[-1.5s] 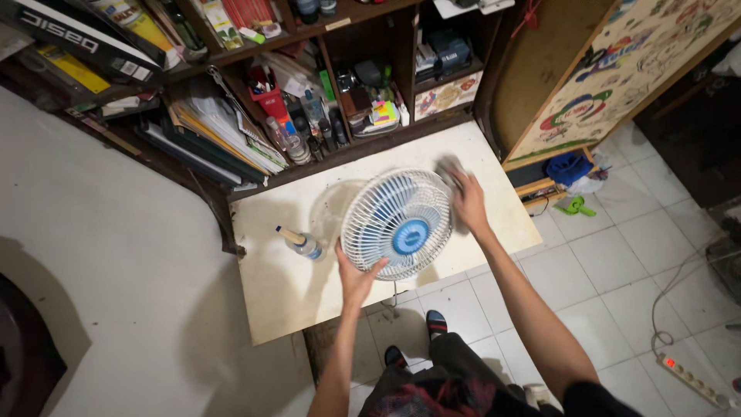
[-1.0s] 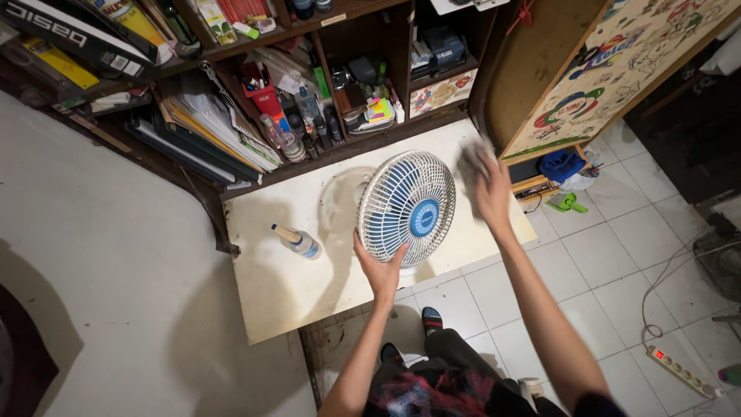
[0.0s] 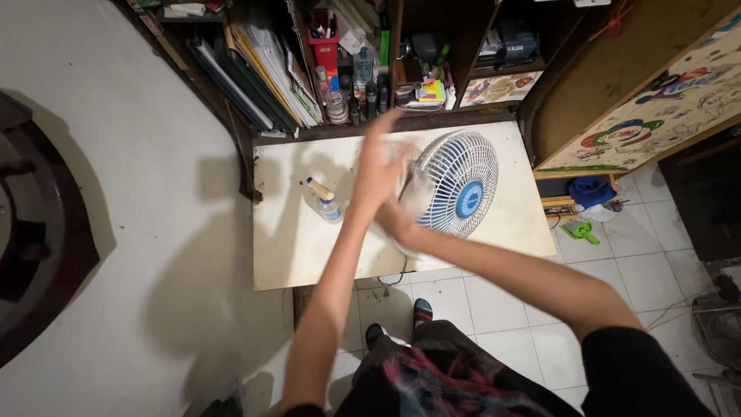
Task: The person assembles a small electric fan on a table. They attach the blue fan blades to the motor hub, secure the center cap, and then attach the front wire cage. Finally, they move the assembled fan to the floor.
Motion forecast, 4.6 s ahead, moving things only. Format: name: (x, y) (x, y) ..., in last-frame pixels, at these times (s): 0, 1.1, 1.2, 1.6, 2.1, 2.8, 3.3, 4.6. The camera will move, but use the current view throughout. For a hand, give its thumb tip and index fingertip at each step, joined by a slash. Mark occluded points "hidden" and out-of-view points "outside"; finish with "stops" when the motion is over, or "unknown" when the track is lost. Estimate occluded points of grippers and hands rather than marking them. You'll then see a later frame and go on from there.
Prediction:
small white and blue electric fan: (454, 188) (458, 181) (460, 179) (466, 185) (468, 188) (466, 188) (475, 189) (491, 160)
dirty grey-white cleaning rag: (413, 190) (486, 232) (487, 226) (442, 216) (434, 219) (474, 206) (467, 210) (485, 262)
left hand: (413, 144)/(396, 111) (454, 191)/(440, 152) (454, 191)/(443, 152) (458, 195)/(451, 155) (459, 197)/(453, 159) (466, 195)/(455, 164) (453, 171)/(463, 172) (473, 155)/(475, 98)
right hand: (388, 215)/(384, 210) (494, 221)/(506, 199) (500, 227)/(514, 209) (438, 232)/(441, 207) (435, 243)/(425, 221) (473, 221)/(472, 200) (482, 231)/(481, 212) (486, 232)/(479, 225)

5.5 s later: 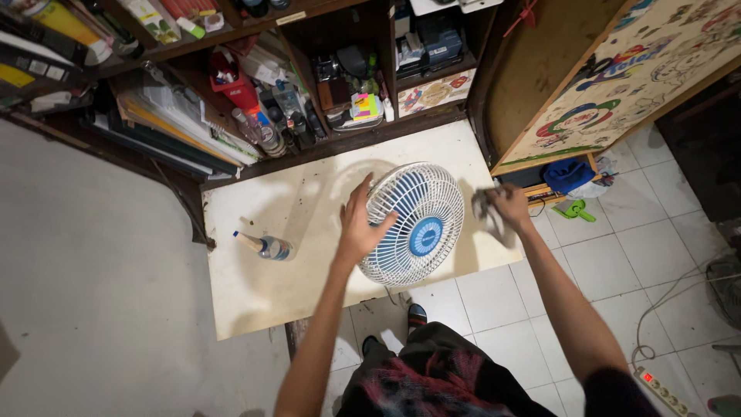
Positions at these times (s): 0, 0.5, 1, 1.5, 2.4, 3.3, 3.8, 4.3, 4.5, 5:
small white and blue electric fan: (411, 224) (406, 228) (395, 235) (382, 250) (587, 398) outside (666, 411) outside outside (655, 398)
dirty grey-white cleaning rag: (492, 214) (426, 166) (426, 166) (426, 166) (426, 166) hidden hidden hidden hidden hidden
left hand: (401, 220)/(369, 175) (390, 267)/(352, 229) (359, 267)/(344, 219) (334, 282)/(339, 289) (466, 341)/(475, 315) outside (629, 394)/(686, 379) (619, 408)/(662, 395) (630, 405)/(669, 389) (643, 379)/(684, 370)
right hand: (490, 192)/(494, 193) (448, 191)/(433, 174) (433, 236)/(421, 189) (393, 246)/(388, 207) outside/(645, 350) outside outside/(712, 407) outside outside outside

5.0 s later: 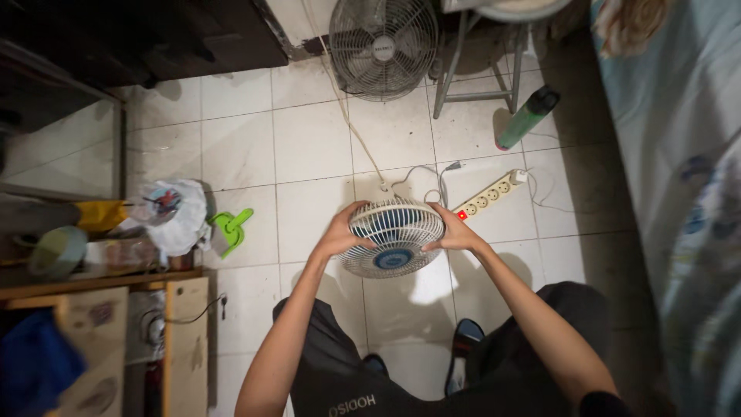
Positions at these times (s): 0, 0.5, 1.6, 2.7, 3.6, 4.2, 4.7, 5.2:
small white and blue electric fan: (391, 236) (397, 239) (339, 250) (383, 277) (392, 255) (388, 227) (388, 227) (397, 207)
cream power strip with red switch: (486, 197) (486, 197) (514, 233) (448, 285) stops
left hand: (372, 249)/(366, 201) (380, 232)/(369, 192) (308, 259)/(289, 220) (357, 273)/(357, 226) (348, 259)/(346, 236) (343, 246)/(323, 212) (294, 298)/(275, 277) (359, 237)/(341, 193)
right hand: (424, 251)/(426, 201) (436, 241)/(440, 197) (463, 253)/(464, 256) (428, 264)/(425, 253) (431, 265)/(432, 222) (450, 233)/(458, 208) (482, 270)/(500, 245) (421, 232)/(455, 175)

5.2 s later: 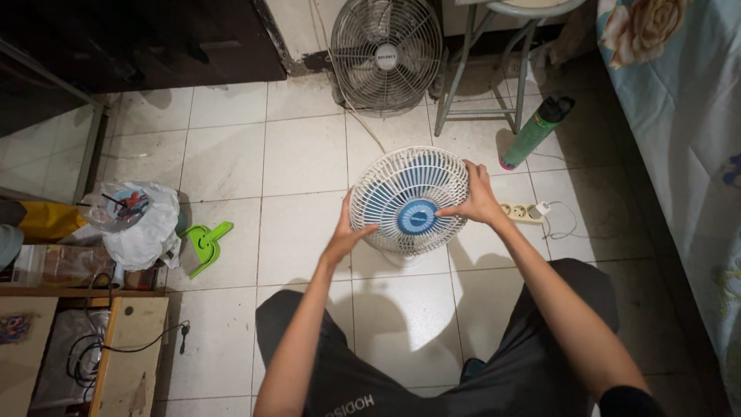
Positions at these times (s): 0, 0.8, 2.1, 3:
left hand: (378, 227)/(354, 188) (363, 242)/(337, 214) (313, 313)/(287, 297) (328, 277)/(337, 263)
right hand: (438, 218)/(465, 159) (430, 236)/(458, 178) (555, 257)/(567, 246) (567, 191)/(536, 189)

